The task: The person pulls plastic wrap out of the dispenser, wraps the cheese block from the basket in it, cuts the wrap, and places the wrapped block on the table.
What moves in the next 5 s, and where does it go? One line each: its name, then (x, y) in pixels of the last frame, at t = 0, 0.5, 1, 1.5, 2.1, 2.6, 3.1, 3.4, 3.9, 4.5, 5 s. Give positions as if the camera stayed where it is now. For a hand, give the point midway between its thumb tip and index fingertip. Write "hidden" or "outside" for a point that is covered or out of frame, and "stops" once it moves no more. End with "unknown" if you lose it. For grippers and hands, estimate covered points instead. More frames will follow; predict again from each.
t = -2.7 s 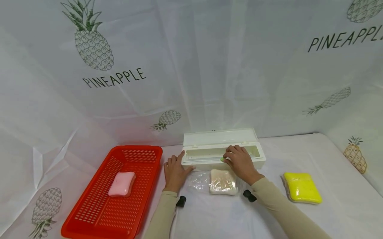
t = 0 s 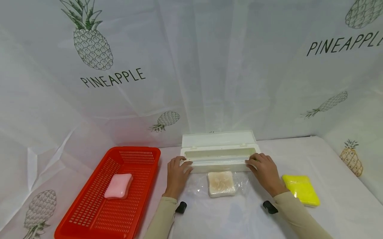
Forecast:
white cheese block: (221, 184) (221, 184) (221, 190) (221, 190) (220, 191) (220, 192) (220, 193) (221, 196) stops
clear plastic wrap sheet: (218, 181) (219, 182) (219, 188) (220, 189) (220, 190) (220, 191) (220, 193) (221, 196) (223, 200) (223, 200) (221, 194)
left hand: (193, 167) (195, 178) (193, 189) (184, 182) (216, 194) (217, 196) (219, 193) (219, 193) (217, 203) (223, 215) (222, 210)
right hand: (250, 166) (250, 176) (253, 188) (252, 187) (226, 194) (225, 196) (226, 202) (226, 207) (237, 208) (237, 214) (233, 207)

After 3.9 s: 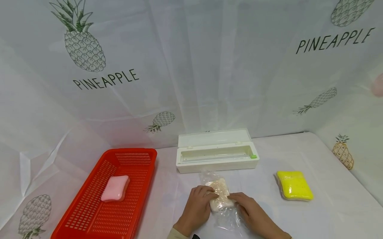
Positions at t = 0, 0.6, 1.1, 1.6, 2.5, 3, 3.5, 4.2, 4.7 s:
left hand: (214, 201) (220, 213) (219, 208) (214, 203) (221, 210) (221, 213) (220, 216) (215, 196) (212, 193)
right hand: (233, 205) (233, 211) (229, 204) (230, 195) (226, 208) (226, 206) (225, 212) (226, 195) (225, 188)

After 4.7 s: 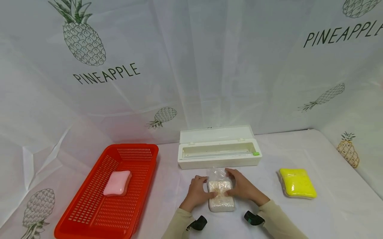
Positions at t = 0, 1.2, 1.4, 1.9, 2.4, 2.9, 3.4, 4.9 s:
white cheese block: (221, 197) (222, 198) (222, 198) (222, 197) (223, 198) (223, 199) (223, 202) (230, 206)
clear plastic wrap sheet: (220, 191) (222, 196) (222, 197) (222, 197) (223, 198) (223, 199) (223, 202) (230, 206)
left hand: (213, 189) (220, 195) (219, 196) (223, 200) (224, 202) (225, 204) (226, 214) (224, 212)
right hand: (227, 185) (224, 193) (223, 194) (221, 201) (224, 205) (224, 206) (231, 207) (237, 211)

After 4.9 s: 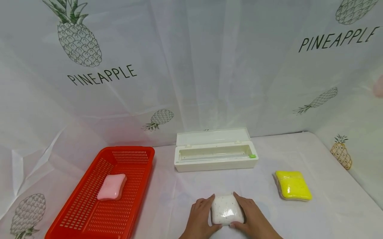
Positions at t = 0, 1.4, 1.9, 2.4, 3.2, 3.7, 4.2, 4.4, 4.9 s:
white cheese block: (227, 209) (300, 221) (312, 220) (324, 218) stops
clear plastic wrap sheet: (227, 209) (300, 221) (312, 220) (324, 218) stops
left hand: (221, 215) (291, 232) unknown
right hand: (233, 214) (312, 226) unknown

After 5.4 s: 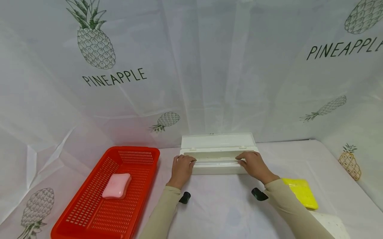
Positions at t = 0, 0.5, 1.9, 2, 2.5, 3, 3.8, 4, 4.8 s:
left hand: (195, 164) (196, 165) (196, 162) (196, 162) (196, 159) (195, 161) (193, 157) stops
right hand: (240, 163) (240, 164) (242, 161) (242, 161) (244, 160) (246, 162) (249, 156) stops

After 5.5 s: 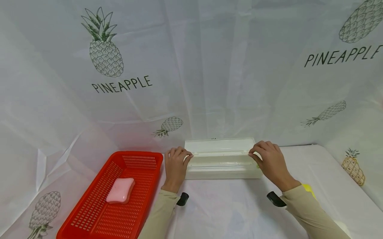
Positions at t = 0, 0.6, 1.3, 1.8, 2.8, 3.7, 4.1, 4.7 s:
clear plastic wrap sheet: (221, 160) (221, 159) (220, 157) (221, 156) (220, 155) (221, 152) stops
left hand: (193, 157) (192, 155) (191, 152) (190, 151) (189, 148) (188, 144) (187, 142) (187, 138)
right hand: (253, 157) (254, 155) (255, 152) (255, 151) (256, 148) (257, 144) (258, 141) (260, 137)

